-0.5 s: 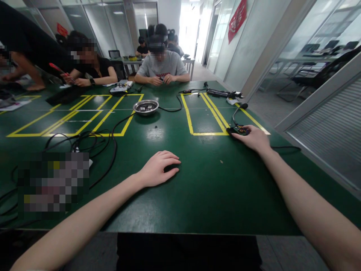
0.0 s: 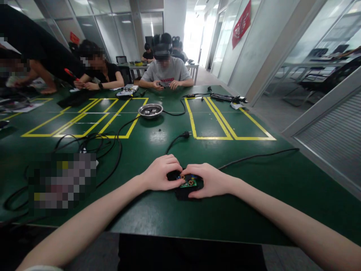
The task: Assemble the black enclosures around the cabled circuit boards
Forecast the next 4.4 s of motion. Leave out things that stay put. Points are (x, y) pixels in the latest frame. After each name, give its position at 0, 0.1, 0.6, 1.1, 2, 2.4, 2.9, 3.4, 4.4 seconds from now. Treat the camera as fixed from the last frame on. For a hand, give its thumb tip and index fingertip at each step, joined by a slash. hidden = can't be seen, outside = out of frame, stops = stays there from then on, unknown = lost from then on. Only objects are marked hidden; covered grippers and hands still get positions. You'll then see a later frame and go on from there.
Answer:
green circuit board with black power cable: (188, 182) (188, 182) (186, 180) (184, 174) (183, 173) (184, 174) (183, 174) (185, 181) (185, 181)
black enclosure base half: (184, 194) (184, 194) (187, 189) (187, 189) (187, 189) (187, 189) (187, 189) (187, 189) (187, 186)
left hand: (185, 180)/(182, 175) (184, 180)/(177, 180) (176, 178)/(175, 179) (175, 173)/(175, 173) (176, 171)/(175, 171) (174, 173)/(177, 171) (171, 172)/(175, 170) (170, 184)/(168, 180) (171, 182)/(167, 186)
right hand: (189, 196)/(181, 179) (187, 198)/(180, 180) (186, 191)/(177, 167) (184, 183)/(184, 170) (185, 169)/(185, 168) (189, 168)/(189, 167) (195, 173)/(199, 171) (199, 179)/(204, 182) (194, 176)/(204, 183)

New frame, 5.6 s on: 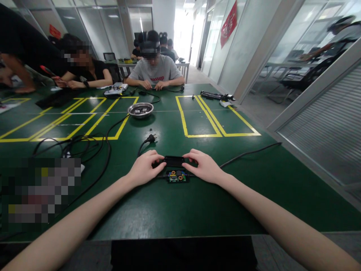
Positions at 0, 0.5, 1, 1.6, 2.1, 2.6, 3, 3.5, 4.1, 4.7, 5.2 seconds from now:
black enclosure base half: (178, 181) (178, 181) (178, 181) (178, 181) (177, 181) (176, 181) (180, 176) (179, 181) (179, 180) (194, 152) (244, 133)
black enclosure lid half: (174, 161) (177, 163) (177, 166) (176, 172) (177, 174) (175, 174) (180, 171) (178, 175) (179, 176) (193, 149) (243, 130)
left hand: (164, 163)/(164, 162) (168, 167)/(165, 166) (168, 170)/(163, 166) (169, 169)/(165, 168) (171, 173)/(167, 171) (177, 174)/(173, 175) (182, 171)/(174, 173) (175, 172)/(174, 176) (178, 170)/(169, 175) (165, 159)/(170, 155) (172, 171)/(174, 174)
right hand: (183, 164)/(183, 160) (184, 166)/(181, 161) (184, 167)/(181, 163) (185, 177)/(183, 171) (187, 183)/(183, 173) (179, 178)/(179, 174) (172, 182)/(173, 171) (183, 178)/(177, 171) (175, 170)/(179, 173) (190, 154)/(187, 144) (236, 133)/(242, 128)

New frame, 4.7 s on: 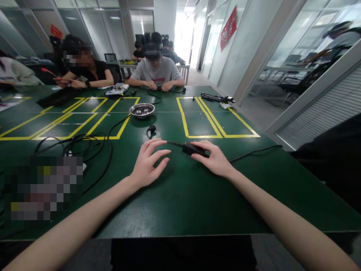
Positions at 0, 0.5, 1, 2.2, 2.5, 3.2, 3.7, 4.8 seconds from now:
green circuit board with black power cable: hidden hidden hidden (243, 135) (235, 138) (181, 180) (180, 177) (178, 172)
black enclosure base half: (195, 153) (243, 135) (238, 137) (235, 137) (226, 139) (179, 197) (182, 188) (182, 188)
black enclosure lid half: (194, 149) (242, 131) (238, 133) hidden hidden hidden (176, 161) (177, 160)
left hand: (166, 159)/(171, 154) (173, 171)/(175, 174) (172, 171)/(175, 173) (172, 172)/(174, 175) (173, 174)/(175, 176) (177, 187)/(175, 177) (170, 177)/(170, 177) (170, 172)/(167, 173)
right hand: (191, 155)/(188, 145) (236, 134)/(242, 129) (231, 137)/(235, 131) (237, 135)/(241, 133) (224, 140)/(231, 138) (178, 198)/(171, 180) (181, 185)/(176, 168) (188, 171)/(189, 173)

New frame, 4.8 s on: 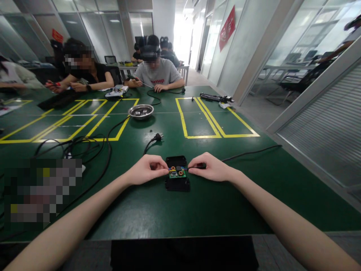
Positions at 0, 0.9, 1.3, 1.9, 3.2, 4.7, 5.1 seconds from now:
green circuit board with black power cable: (177, 172) (177, 180) (177, 179) (177, 180) (178, 174) hidden hidden
black enclosure base half: (178, 185) (178, 185) (178, 185) (178, 185) (178, 178) (178, 180) (179, 176)
black enclosure lid half: (176, 161) (176, 161) (176, 161) (176, 161) (176, 161) (178, 173) (180, 170)
left hand: (169, 173)/(166, 174) (166, 182)/(163, 181) (166, 182)/(163, 181) (166, 182)/(162, 182) (166, 170)/(162, 175) (168, 185)/(170, 172) (171, 179)/(175, 168)
right hand: (187, 171)/(188, 174) (188, 179)/(193, 182) (186, 174)/(194, 182) (186, 175)/(196, 182) (189, 164)/(190, 167) (187, 184)/(182, 173) (185, 177)/(177, 168)

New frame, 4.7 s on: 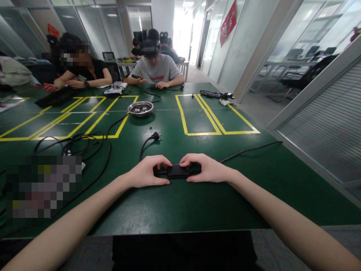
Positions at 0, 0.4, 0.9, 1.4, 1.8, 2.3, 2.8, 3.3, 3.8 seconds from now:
black enclosure base half: (178, 177) (180, 173) (180, 170) (179, 171) (176, 172) (178, 169) (180, 170) (212, 134) (236, 133)
black enclosure lid half: (178, 170) (180, 167) (180, 165) (179, 166) (175, 167) (178, 164) (179, 166) (212, 130) (236, 129)
left hand: (168, 182)/(170, 169) (171, 176)/(176, 165) (172, 172)/(174, 164) (177, 174)/(176, 165) (179, 173)/(174, 166) (176, 174)/(171, 165) (176, 170)/(173, 165) (172, 167)/(177, 159) (172, 172)/(175, 173)
right hand: (187, 181)/(182, 170) (185, 174)/(177, 165) (182, 170)/(173, 164) (181, 171)/(175, 166) (182, 171)/(174, 163) (180, 173)/(177, 162) (181, 175)/(171, 163) (207, 137)/(208, 127) (230, 134)/(237, 130)

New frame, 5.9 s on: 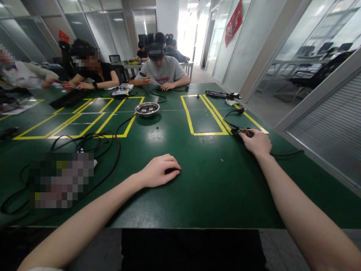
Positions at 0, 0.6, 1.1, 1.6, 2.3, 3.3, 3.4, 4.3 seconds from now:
green circuit board with black power cable: (237, 134) (227, 136) (187, 173) (186, 170) (185, 165) (183, 167) (184, 165) (182, 162)
black enclosure base half: (228, 136) (218, 138) (184, 181) (188, 176) stops
left hand: (179, 172)/(181, 173) (180, 170)/(184, 167) (186, 186)/(183, 168) (179, 173)/(181, 168) (185, 179)/(185, 160) (180, 172)/(181, 167) (179, 171)/(181, 167) (178, 162)/(176, 156)

